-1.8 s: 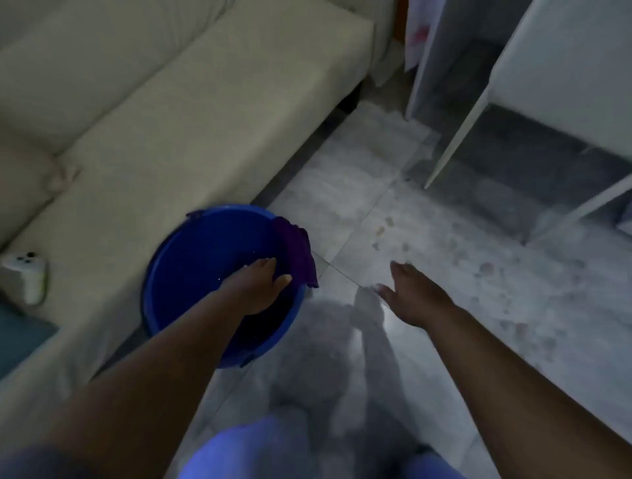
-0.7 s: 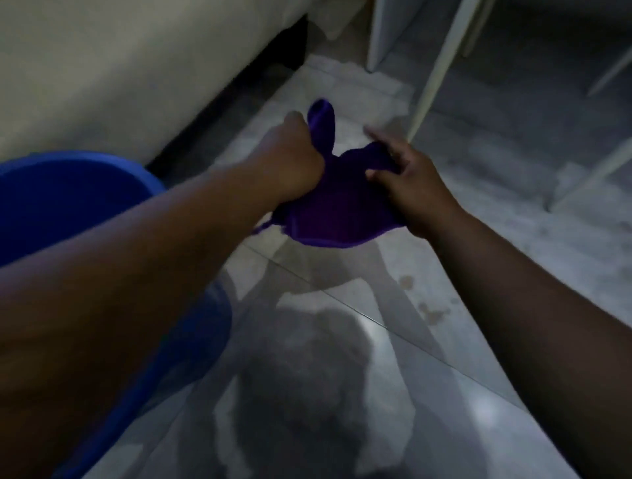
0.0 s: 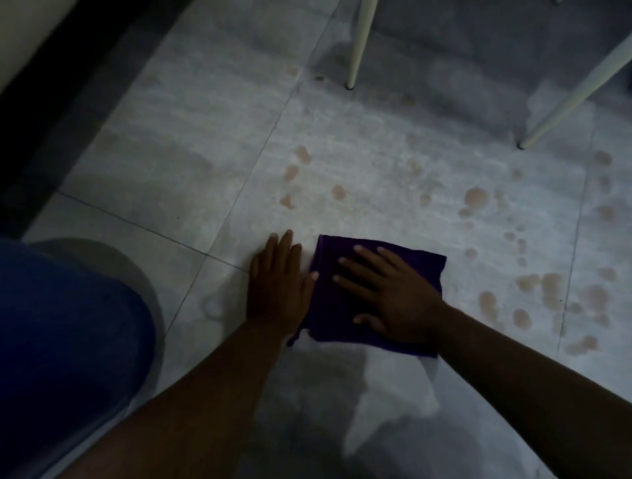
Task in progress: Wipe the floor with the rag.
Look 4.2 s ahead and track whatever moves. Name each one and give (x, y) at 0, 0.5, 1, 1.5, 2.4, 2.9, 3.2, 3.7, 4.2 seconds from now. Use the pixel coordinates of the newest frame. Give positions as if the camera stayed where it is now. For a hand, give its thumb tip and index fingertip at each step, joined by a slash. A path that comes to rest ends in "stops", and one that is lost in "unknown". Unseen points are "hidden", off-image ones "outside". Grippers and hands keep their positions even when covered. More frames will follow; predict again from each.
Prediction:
purple rag: (373, 294) (370, 200) (402, 213) (336, 222) (312, 123) (315, 81) (314, 113) (451, 179) (426, 246)
left hand: (311, 274)/(298, 250) (309, 279)/(289, 245) (289, 273)/(246, 246) (286, 263)/(246, 237) (309, 223)/(271, 196) (309, 221)/(272, 196) (307, 218)/(270, 192) (307, 224)/(269, 192) (310, 212)/(277, 188)
right hand: (357, 318)/(342, 278) (340, 204)/(340, 170) (376, 226)/(369, 193) (314, 238)/(301, 204) (280, 122)/(284, 92) (284, 74)/(302, 47) (282, 114)/(294, 86) (425, 179)/(437, 149) (390, 262)/(394, 219)

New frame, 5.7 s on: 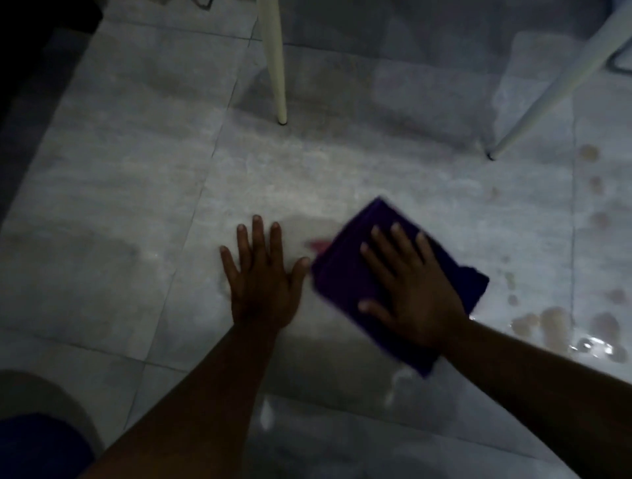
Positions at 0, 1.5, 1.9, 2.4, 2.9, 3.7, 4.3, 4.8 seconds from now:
purple rag: (399, 284) outside (553, 218) (619, 172) (580, 175) outside (536, 407) (352, 406)
left hand: (303, 258)/(273, 226) (441, 266)/(414, 221) (441, 264)/(413, 220) (437, 265)/(410, 220) (436, 263)/(410, 218) (445, 269)/(415, 217) (283, 355)/(262, 311) (201, 350)/(173, 322)
right hand: (362, 299)/(366, 247) (588, 370)/(591, 312) (512, 223)/(523, 178) (579, 167)/(588, 132) (542, 176)/(545, 140) outside (502, 434)/(475, 367) (327, 448)/(304, 390)

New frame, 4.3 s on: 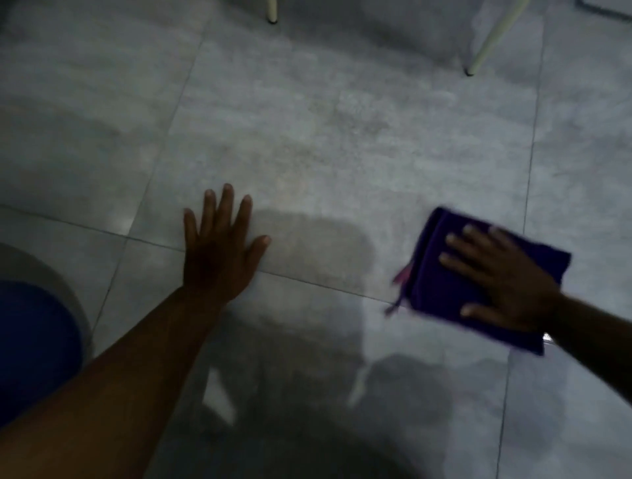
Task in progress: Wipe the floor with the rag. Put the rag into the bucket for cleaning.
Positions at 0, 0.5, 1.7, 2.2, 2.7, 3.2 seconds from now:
purple rag: (486, 279) (326, 280) (398, 304) (411, 303) outside outside
left hand: (264, 238)/(245, 200) (183, 227)/(155, 202) (291, 279)/(277, 260) (376, 291)/(366, 286) unknown
right hand: (456, 306)/(437, 255) (302, 316)/(282, 270) (378, 329)/(365, 280) (411, 289)/(438, 290) unknown

